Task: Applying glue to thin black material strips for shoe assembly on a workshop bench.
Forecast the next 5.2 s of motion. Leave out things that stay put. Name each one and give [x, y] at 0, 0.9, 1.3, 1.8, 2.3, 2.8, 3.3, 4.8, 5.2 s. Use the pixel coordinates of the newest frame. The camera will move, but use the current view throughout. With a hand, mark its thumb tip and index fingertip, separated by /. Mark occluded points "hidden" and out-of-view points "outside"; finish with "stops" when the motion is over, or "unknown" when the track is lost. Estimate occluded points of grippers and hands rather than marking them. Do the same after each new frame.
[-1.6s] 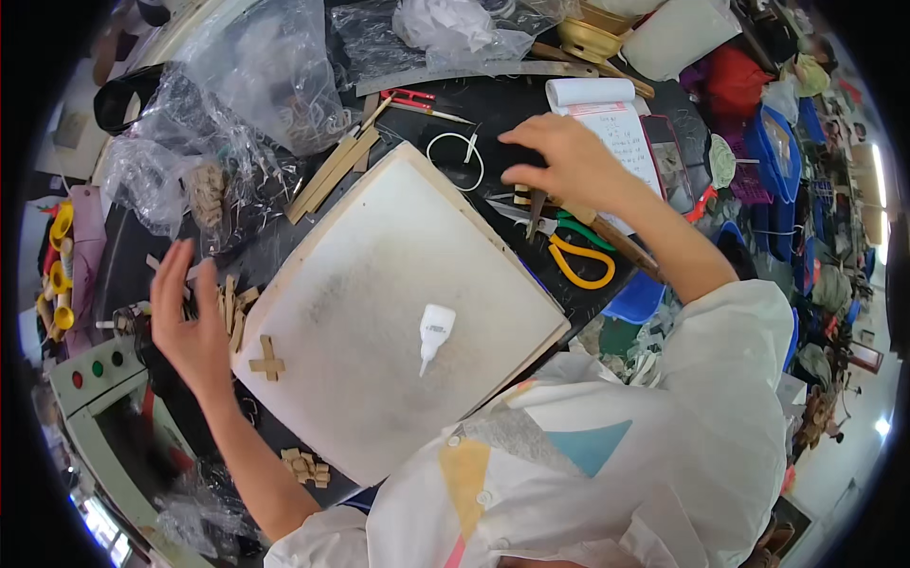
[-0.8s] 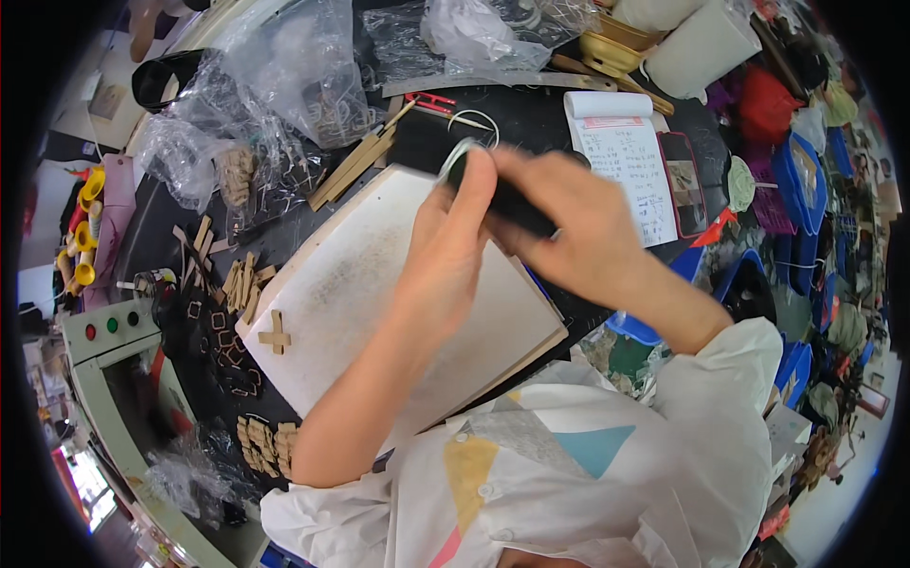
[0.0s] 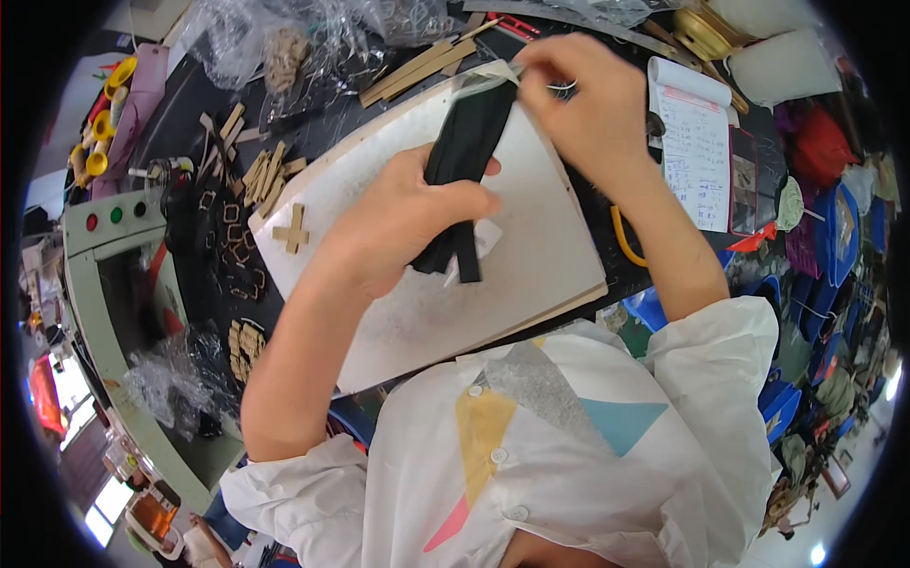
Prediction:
bundle of black strips: [464, 168] [437, 188] [423, 187] [422, 186] [419, 198] stops
small white glue bottle: [483, 237] [527, 126] [523, 138] [510, 140] [510, 140] [510, 140] [526, 106] [518, 286] [493, 299]
white rubber band: [486, 81] [549, 76] [549, 76] [549, 76] [549, 76] hidden hidden hidden hidden
thin black strip: hidden hidden hidden hidden [429, 261] [478, 286] [480, 282] stops
left hand: [505, 202]/[496, 174] [465, 234]/[413, 152] [323, 245]/[297, 207] [356, 201]/[339, 158] [409, 305]/[390, 267] [372, 281]/[373, 266] [452, 328]/[440, 317] [449, 319]/[446, 311] [448, 318]/[445, 309]
right hand: [530, 71]/[524, 59] [520, 144]/[511, 112] [523, 155]/[514, 95] [490, 223]/[463, 210] [484, 234]/[461, 226] [523, 291]/[506, 274] [523, 126]/[531, 75] [539, 283]/[524, 263] [539, 304]/[500, 285]

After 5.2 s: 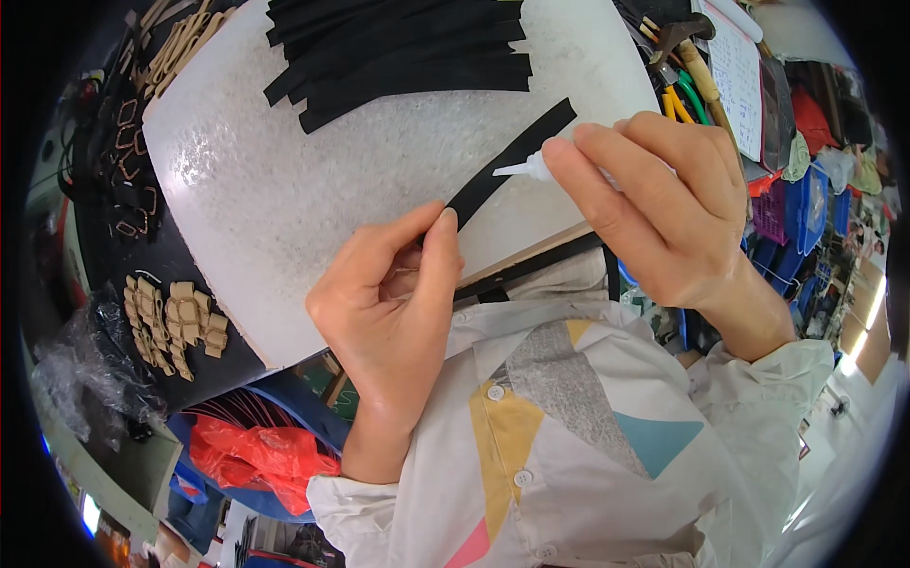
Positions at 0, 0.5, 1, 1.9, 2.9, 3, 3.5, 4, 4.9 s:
small white glue bottle: [557, 166] [558, 172] [624, 12] [609, 9] [609, 9] [609, 9] [609, 9] [609, 9] [681, 99]
thin black strip: [505, 162] [506, 163] [493, 182] [489, 201] [482, 208] [482, 207] [481, 217] [244, 163] [192, 151]
left hand: [440, 226]/[435, 212] [441, 227]/[436, 213] [422, 246]/[416, 235] [452, 232]/[464, 216] [448, 272]/[461, 213] [450, 246]/[466, 212] [458, 276]/[470, 226] [237, 225]/[221, 206] [437, 213]/[433, 202]
right hand: [604, 197]/[561, 149] [613, 216]/[570, 152] [595, 40]/[597, 2] [537, 206]/[517, 191] [543, 252]/[504, 197] [547, 234]/[498, 199] [540, 254]/[515, 220] [617, 88]/[638, 47] [646, 134]/[658, 82]

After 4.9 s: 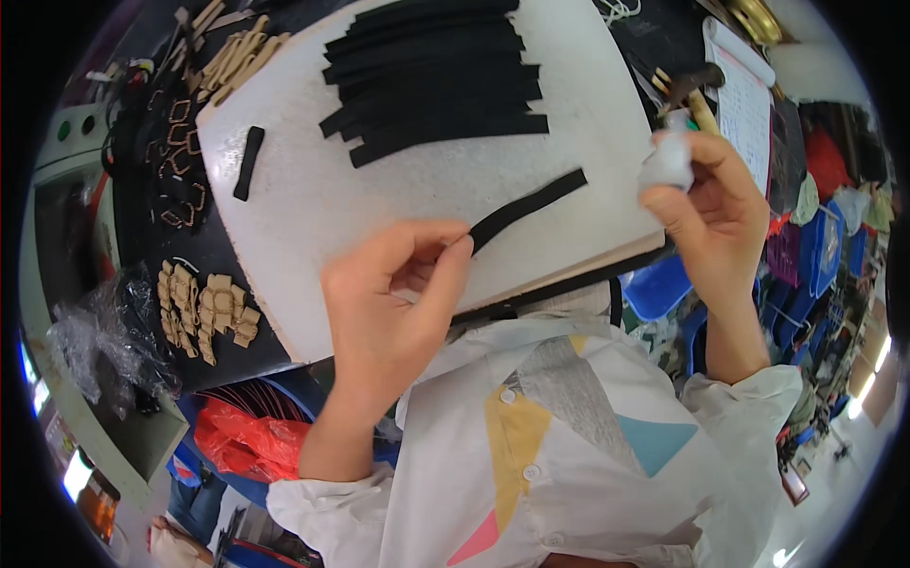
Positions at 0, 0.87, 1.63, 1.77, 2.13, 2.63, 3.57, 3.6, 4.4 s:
small white glue bottle: [667, 163] [565, 205] [645, 143] [636, 92] [622, 93] stops
thin black strip: [520, 207] [522, 205] [521, 212] [507, 219] [504, 215] [496, 230] stops
left hand: [460, 246]/[457, 236] [462, 255]/[458, 248] [461, 259]/[455, 241] [453, 267]/[448, 239] [418, 280]/[420, 248] [459, 262]/[471, 237] [462, 274]/[480, 234] [462, 275]/[480, 234] [511, 294]/[472, 245]
right hand: [639, 190]/[655, 144] [602, 257]/[572, 209] [626, 162]/[624, 116] [616, 119]/[618, 75] [609, 175]/[597, 142] [537, 257]/[526, 220] [555, 253]/[506, 222] [555, 252]/[506, 222] [537, 278]/[526, 235]

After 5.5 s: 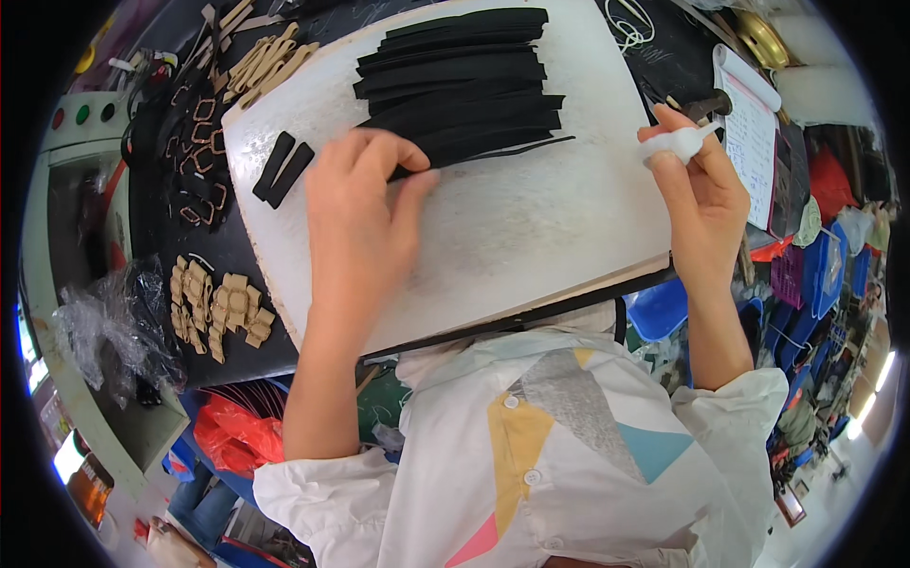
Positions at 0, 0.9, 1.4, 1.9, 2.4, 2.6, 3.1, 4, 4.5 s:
small white glue bottle: [674, 145] [546, 239] [581, 212] [554, 237] [636, 102] [630, 109] stops
thin black strip: [481, 155] [530, 218] [531, 219] [531, 219] [503, 232] [497, 227] [504, 253] stops
left hand: [420, 175]/[412, 163] [479, 278]/[477, 263] [478, 277]/[476, 263] [473, 279]/[472, 259] [454, 285]/[449, 248] [427, 300]/[424, 262] [471, 268]/[478, 250] [478, 282]/[497, 258] [486, 299]/[487, 260]
right hand: [643, 156]/[653, 118] [584, 262]/[555, 229] [613, 255]/[590, 211] [597, 261]/[575, 221] [618, 121]/[624, 87] [634, 154]/[642, 125] [545, 256]/[534, 237] [555, 277]/[525, 244] [550, 285]/[527, 249]

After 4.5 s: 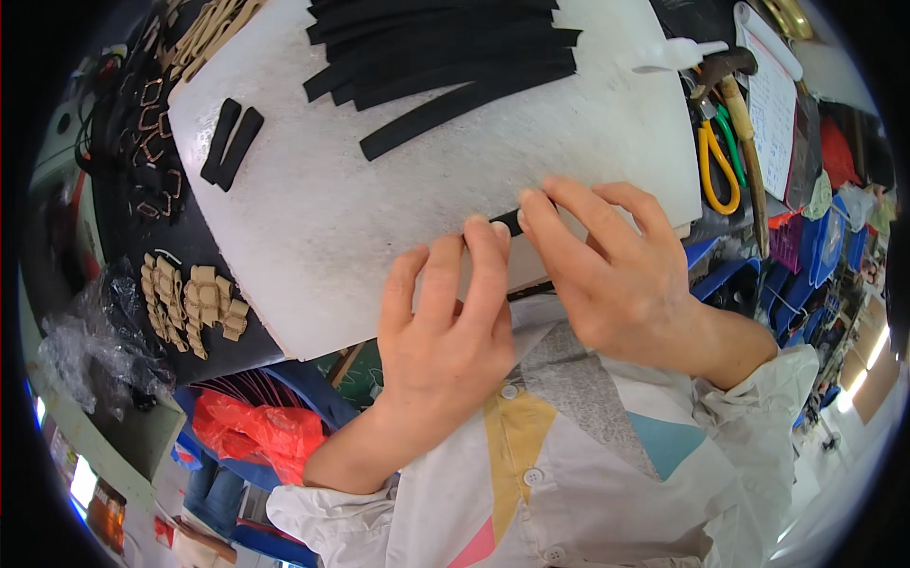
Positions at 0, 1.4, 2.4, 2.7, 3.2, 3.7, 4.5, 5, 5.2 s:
small white glue bottle: [668, 57] [704, 105] [597, 196] [559, 208] [588, 177] [561, 218] [672, 51] [674, 60] [674, 60]
thin black strip: [510, 222] [254, 170] stops
thin black strip: [464, 101] [472, 99] [519, 186] [519, 183] [519, 187] [517, 190] [513, 195] [531, 215] [511, 207]
left hand: [487, 275]/[488, 231] [387, 153]/[371, 132] [464, 258]/[467, 229] stops
right hand: [561, 258]/[537, 218] [665, 122]/[677, 76] [636, 226]/[615, 181] [598, 241]/[571, 199] [622, 233]/[599, 187] [606, 251]/[586, 205] [652, 75]/[656, 35] [621, 167]/[597, 150] [575, 196]/[582, 178]

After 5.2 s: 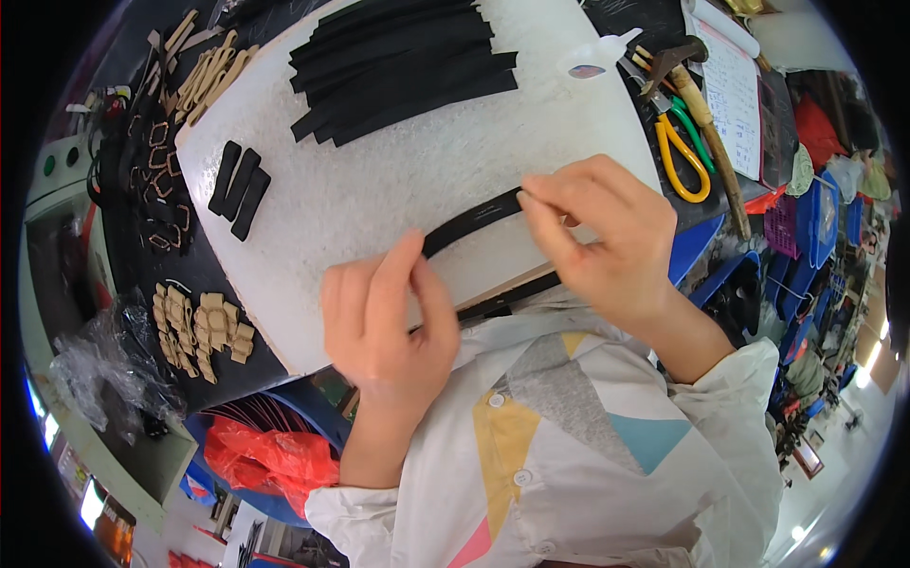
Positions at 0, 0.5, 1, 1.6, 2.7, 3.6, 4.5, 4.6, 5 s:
thin black strip: [473, 219] [476, 217] [475, 217] [475, 218] [470, 223] [476, 220] [413, 205] [276, 183] hidden
left hand: [409, 258]/[414, 233] [438, 264]/[455, 224] [439, 271]/[457, 223] [441, 268]/[458, 220] [432, 271]/[444, 235] [436, 278]/[451, 235] [357, 251]/[347, 234] [286, 229]/[273, 216] [371, 131]/[357, 109]
right hand: [528, 201]/[530, 183] [534, 241]/[494, 201] [530, 243]/[486, 201] [534, 258]/[492, 204] [524, 252]/[492, 213] [550, 236]/[491, 210] [526, 209]/[504, 163] [569, 177]/[561, 139] [579, 85]/[596, 33]

